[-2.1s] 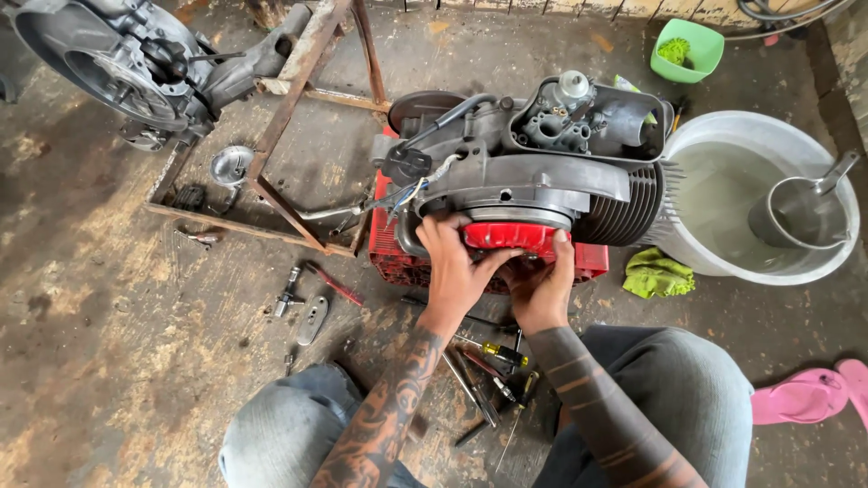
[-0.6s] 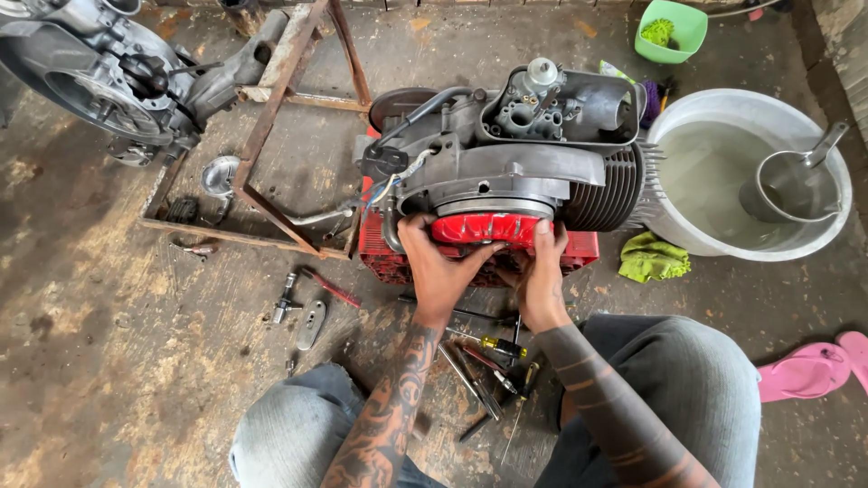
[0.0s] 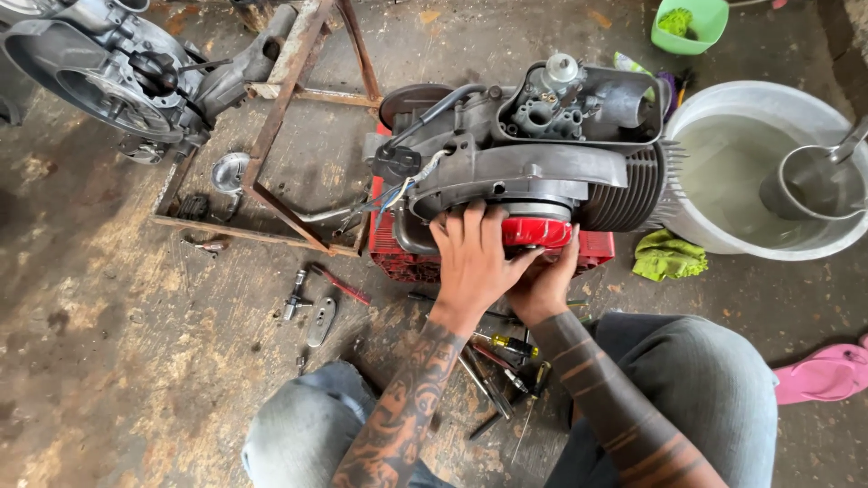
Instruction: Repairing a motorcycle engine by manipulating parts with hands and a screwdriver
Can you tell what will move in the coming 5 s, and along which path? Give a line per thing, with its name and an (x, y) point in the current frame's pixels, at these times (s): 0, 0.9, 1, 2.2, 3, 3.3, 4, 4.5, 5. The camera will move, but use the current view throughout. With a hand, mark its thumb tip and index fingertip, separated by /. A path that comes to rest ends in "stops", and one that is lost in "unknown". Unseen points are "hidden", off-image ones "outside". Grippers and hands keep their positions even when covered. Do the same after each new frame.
left hand: (537, 249)/(502, 213) (512, 256)/(451, 224) (526, 256)/(463, 225) (531, 253)/(473, 222) (530, 252)/(482, 215) (533, 247)/(484, 214) (503, 251)/(459, 211) (502, 254)/(448, 218) (498, 254)/(446, 230)
right hand: (581, 231)/(530, 222) (555, 219)/(573, 234) (572, 224)/(556, 233) (575, 239)/(544, 233) (565, 236)/(538, 229) (566, 234)/(540, 232) (555, 224)/(566, 222) (555, 220)/(577, 228) (558, 224)/(565, 224)

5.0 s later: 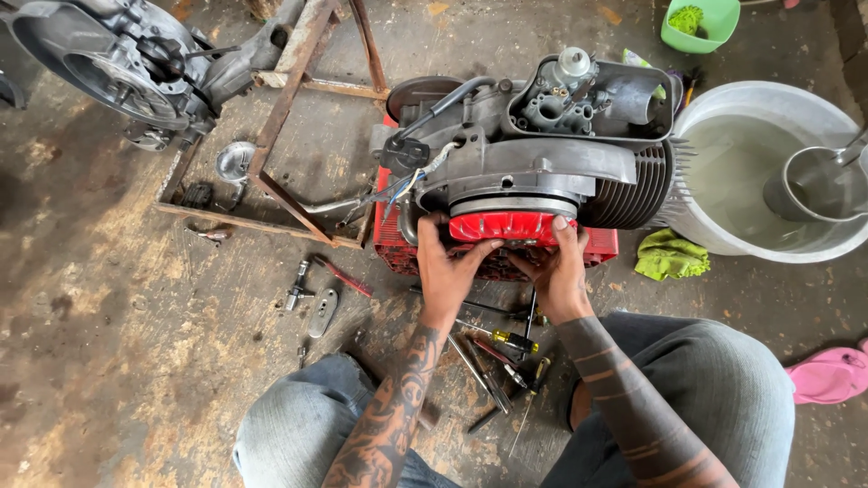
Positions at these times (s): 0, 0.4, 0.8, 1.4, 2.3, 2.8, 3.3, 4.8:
left hand: (502, 244)/(450, 220) (515, 247)/(460, 220) (511, 245)/(458, 219) (511, 241)/(460, 213) (520, 237)/(476, 207) (514, 238)/(472, 207) (512, 238)/(470, 205) (480, 221)/(463, 210)
right hand: (563, 215)/(571, 216) (584, 213)/(553, 216) (576, 215)/(569, 219) (579, 214)/(566, 214) (580, 221)/(543, 213) (579, 227)/(543, 217) (569, 229)/(532, 221) (571, 236)/(551, 228)

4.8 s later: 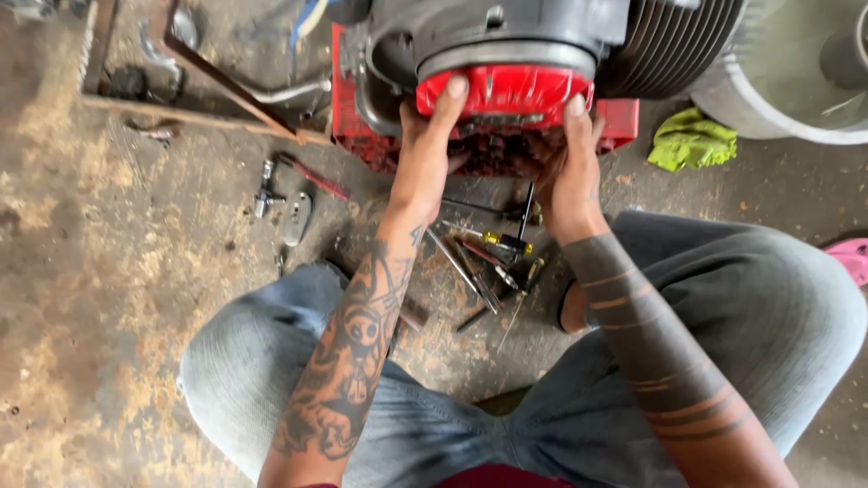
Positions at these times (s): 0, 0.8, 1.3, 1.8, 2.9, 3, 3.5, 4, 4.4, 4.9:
red finned flywheel fan: (505, 91) (493, 100) (492, 91) (487, 89) (490, 95) (491, 98) (496, 91) (495, 87) (502, 81) (495, 85)
left hand: (453, 97)/(436, 87) (443, 102)/(436, 102) (436, 79)/(420, 101) (449, 87)/(420, 88) (459, 89)/(422, 91) (455, 90)/(418, 97) (465, 87)/(425, 99) (466, 79)/(428, 93) (458, 74)/(423, 81) (407, 45)/(448, 82)
right hand: (583, 107)/(556, 99) (545, 90)/(545, 86) (517, 75)/(561, 70) (506, 75)/(555, 74) (516, 96)/(537, 99) (518, 99)/(536, 102) (513, 91)/(531, 95) (548, 93)/(543, 98) (525, 79)/(525, 86) (519, 88)/(522, 87)

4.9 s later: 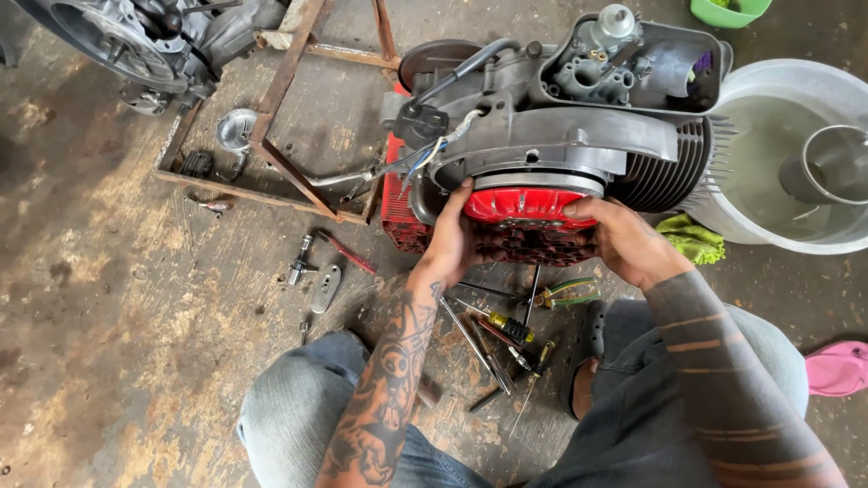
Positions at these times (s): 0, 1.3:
left hand: (472, 169)/(491, 195) (500, 202)/(493, 208)
right hand: (554, 210)/(553, 208) (578, 213)/(563, 215)

